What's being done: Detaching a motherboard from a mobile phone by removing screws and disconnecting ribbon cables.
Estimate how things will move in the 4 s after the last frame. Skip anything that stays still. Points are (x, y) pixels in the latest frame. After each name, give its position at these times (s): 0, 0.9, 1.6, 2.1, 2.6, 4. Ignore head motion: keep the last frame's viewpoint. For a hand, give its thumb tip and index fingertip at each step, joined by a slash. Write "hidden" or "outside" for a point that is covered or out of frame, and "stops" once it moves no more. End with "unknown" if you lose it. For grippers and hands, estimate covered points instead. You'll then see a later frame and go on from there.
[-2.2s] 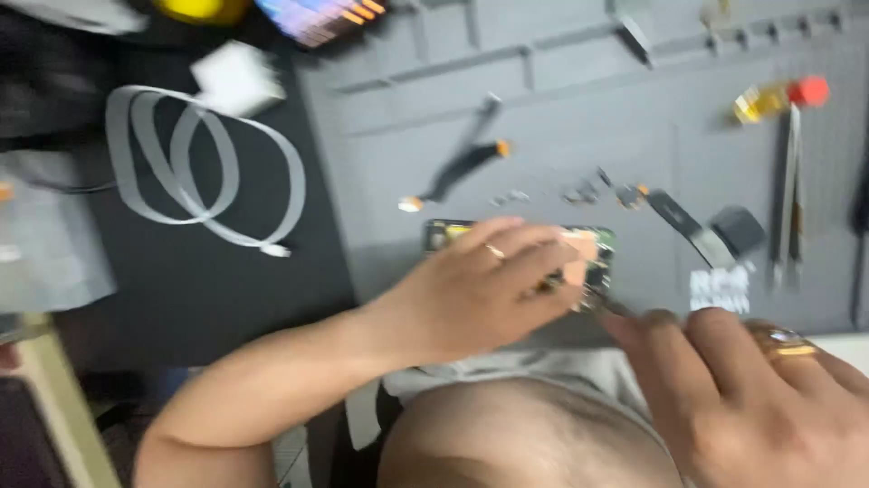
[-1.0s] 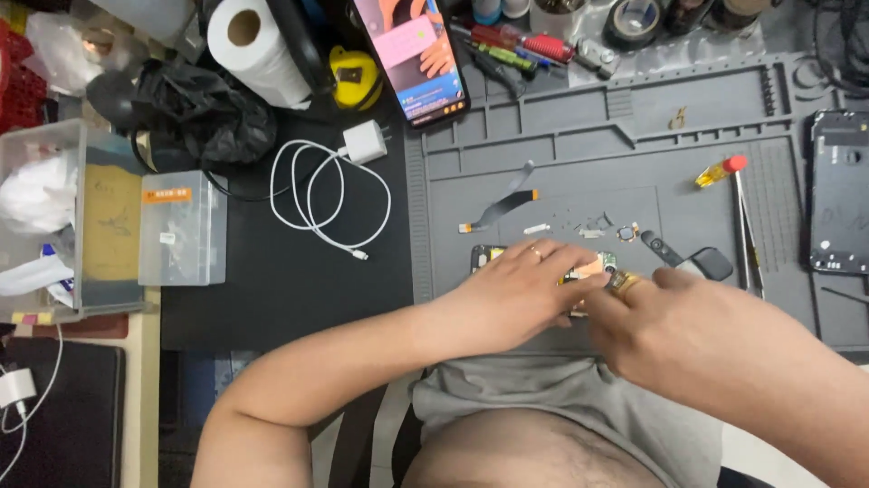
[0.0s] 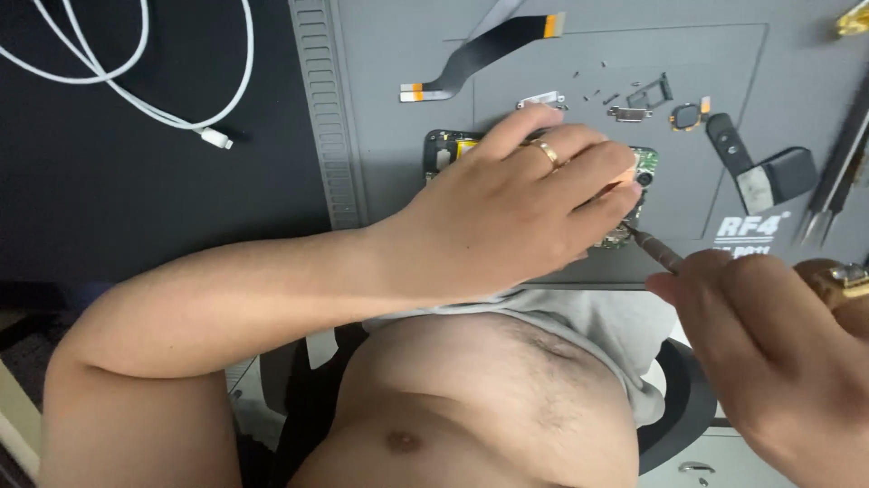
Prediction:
silver precision screwdriver with purple cap: (665, 256) (664, 240) (681, 254) (699, 252) (709, 269) (721, 309)
opened phone with exposed battery and motherboard: (538, 192) (545, 183) (550, 185) (566, 190) (588, 196) (569, 192)
left hand: (604, 179)/(600, 186) (618, 168)/(612, 174) (621, 172)/(620, 178) (635, 195)/(660, 200) (636, 185)/(650, 220) (654, 236)/(640, 212)
right hand: (657, 284)/(724, 292) (684, 266)/(696, 231) (659, 274)/(728, 273) (716, 278)/(740, 255) (748, 299)/(740, 261) (743, 325)/(687, 317)

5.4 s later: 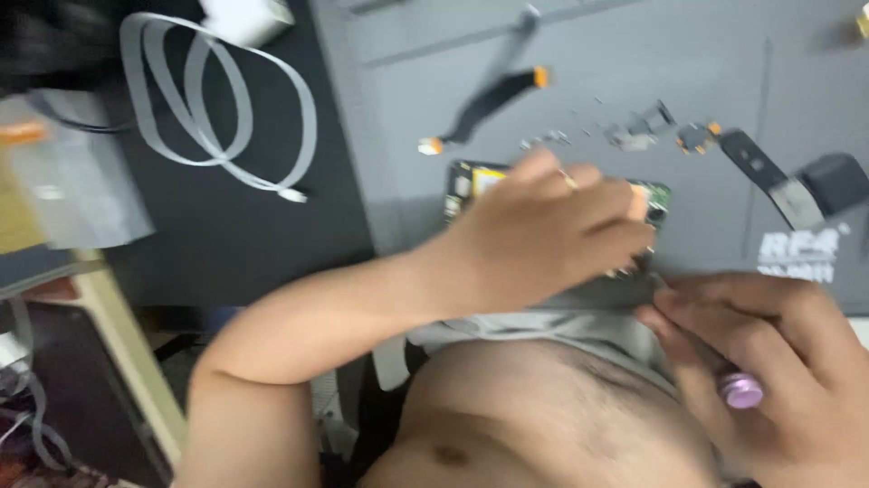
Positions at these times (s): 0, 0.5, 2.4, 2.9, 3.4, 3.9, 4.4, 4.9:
silver precision screwdriver with purple cap: (706, 352) (642, 275) hidden hidden (462, 479) (733, 390) (727, 376) (718, 354)
left hand: (613, 232)/(618, 241) (617, 234)/(591, 247) (638, 228)/(612, 248) (639, 242)/(625, 233) (576, 149)/(565, 146) (521, 114)/(509, 116) (567, 126)/(559, 91) (605, 210)/(595, 215)
right hand: (652, 313)/(669, 299) (636, 278)/(690, 283) unknown

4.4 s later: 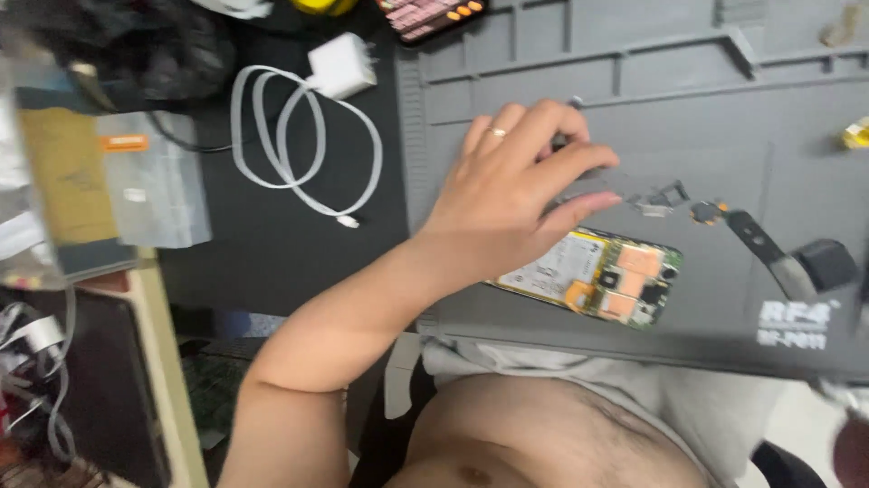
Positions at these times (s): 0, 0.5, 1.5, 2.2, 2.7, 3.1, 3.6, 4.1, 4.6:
silver precision screwdriver with purple cap: (735, 431) (728, 404) (666, 355) (660, 353) (652, 349) (659, 357) (664, 358) (656, 349) (669, 356)
left hand: (609, 200)/(605, 173) (634, 269)/(626, 273) (619, 315)/(616, 308) (612, 303)/(610, 309) (606, 309)/(605, 309) (606, 314)/(603, 310) (603, 309)/(601, 308) (611, 317)/(608, 311) (611, 317)/(606, 310)
right hand: (760, 396)/(748, 398) (716, 403)/(722, 391) (675, 370)/(685, 353) (655, 363)/(695, 386) (660, 358)/(717, 405) (666, 365)/(689, 384) (662, 370)/(715, 390) (697, 351)/(687, 368) (704, 375)/(694, 363)

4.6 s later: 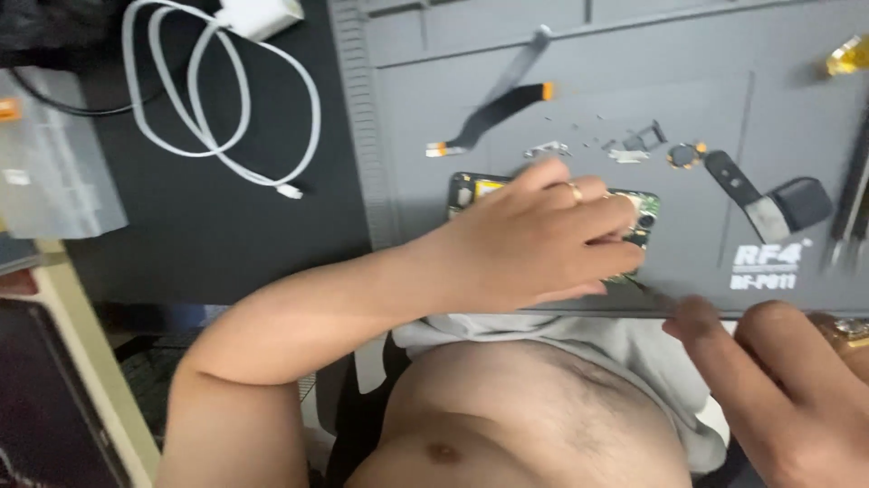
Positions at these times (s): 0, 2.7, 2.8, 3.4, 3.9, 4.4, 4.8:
silver precision screwdriver with purple cap: (665, 304) (786, 320) (786, 320) (783, 320) (784, 320) (802, 346) (746, 303)
opened phone with exposed battery and motherboard: (553, 229) (594, 237) (591, 235) (596, 236) (603, 236) (589, 218) (567, 209)
left hand: (599, 267)/(597, 259) (681, 263)/(654, 276) (674, 255)/(652, 274) (688, 276)/(651, 279) (685, 254)/(650, 267) (628, 195)/(622, 216) (558, 177)/(595, 207)
right hand: (703, 320)/(691, 309) (798, 342)/(795, 316) (797, 342)/(796, 314) (790, 341)/(790, 312) (795, 343)/(793, 314) (760, 340)/(766, 317) (717, 303)/(719, 294)

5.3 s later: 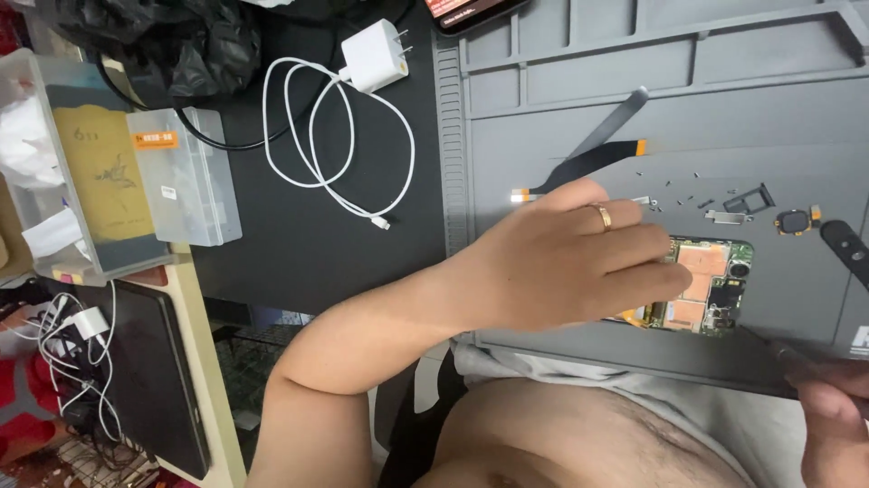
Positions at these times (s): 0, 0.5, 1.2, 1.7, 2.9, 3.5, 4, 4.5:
silver precision screwdriver with purple cap: (820, 371) (829, 384) (830, 396) (857, 431) (754, 360) (747, 362) (739, 363) (766, 375)
opened phone with exposed battery and motherboard: (638, 281) (638, 281) (640, 281) (632, 278) (630, 282) (621, 282) (622, 282) (628, 285)
left hand: (617, 228)/(637, 274) (652, 246)/(644, 272) (661, 244)/(643, 268) (622, 236)/(661, 267) (693, 316)/(661, 306) (653, 283)/(641, 309) (667, 283)/(678, 322) (704, 302)/(696, 335)
right hand: (807, 371)/(784, 372) (834, 394)/(798, 387) (816, 388)/(800, 392) (811, 416)/(823, 404) (754, 374)/(783, 369) (763, 377)/(797, 413) (783, 387)/(793, 396) (821, 391)/(815, 404)

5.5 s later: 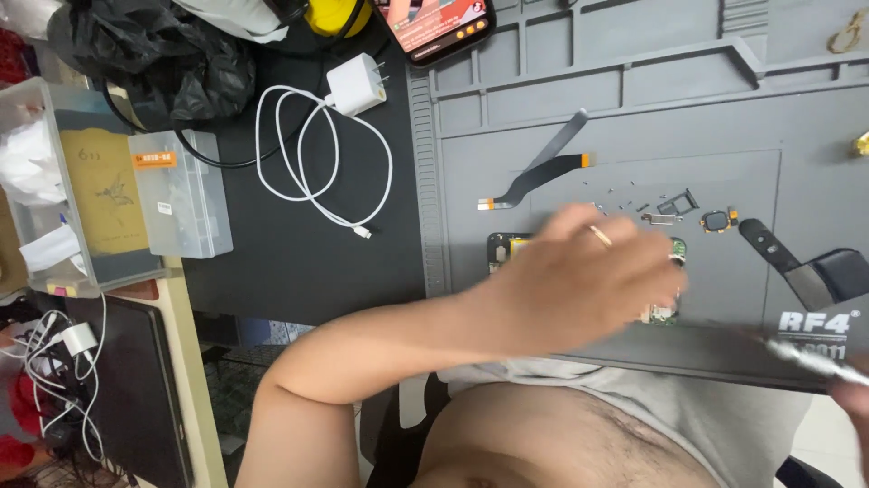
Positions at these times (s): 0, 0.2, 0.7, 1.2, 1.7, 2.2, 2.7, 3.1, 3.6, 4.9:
silver precision screwdriver with purple cap: (823, 363) (783, 335) (804, 308) (795, 314) (782, 316) (780, 316) (779, 317) (778, 318) (790, 317) (772, 310)
left hand: (638, 279)/(647, 287) (600, 211)/(583, 235) (590, 212)/(573, 233) (562, 179)/(564, 200) (592, 186)/(587, 195) (592, 181)/(583, 193) (592, 184)/(583, 193) (588, 186)/(582, 194) (576, 180)/(583, 191) (598, 185)/(603, 199)
right hand: (828, 382)/(829, 314) (791, 349)/(788, 332) (815, 330)/(801, 311) (817, 331)/(795, 319) (814, 330)/(790, 312) unknown

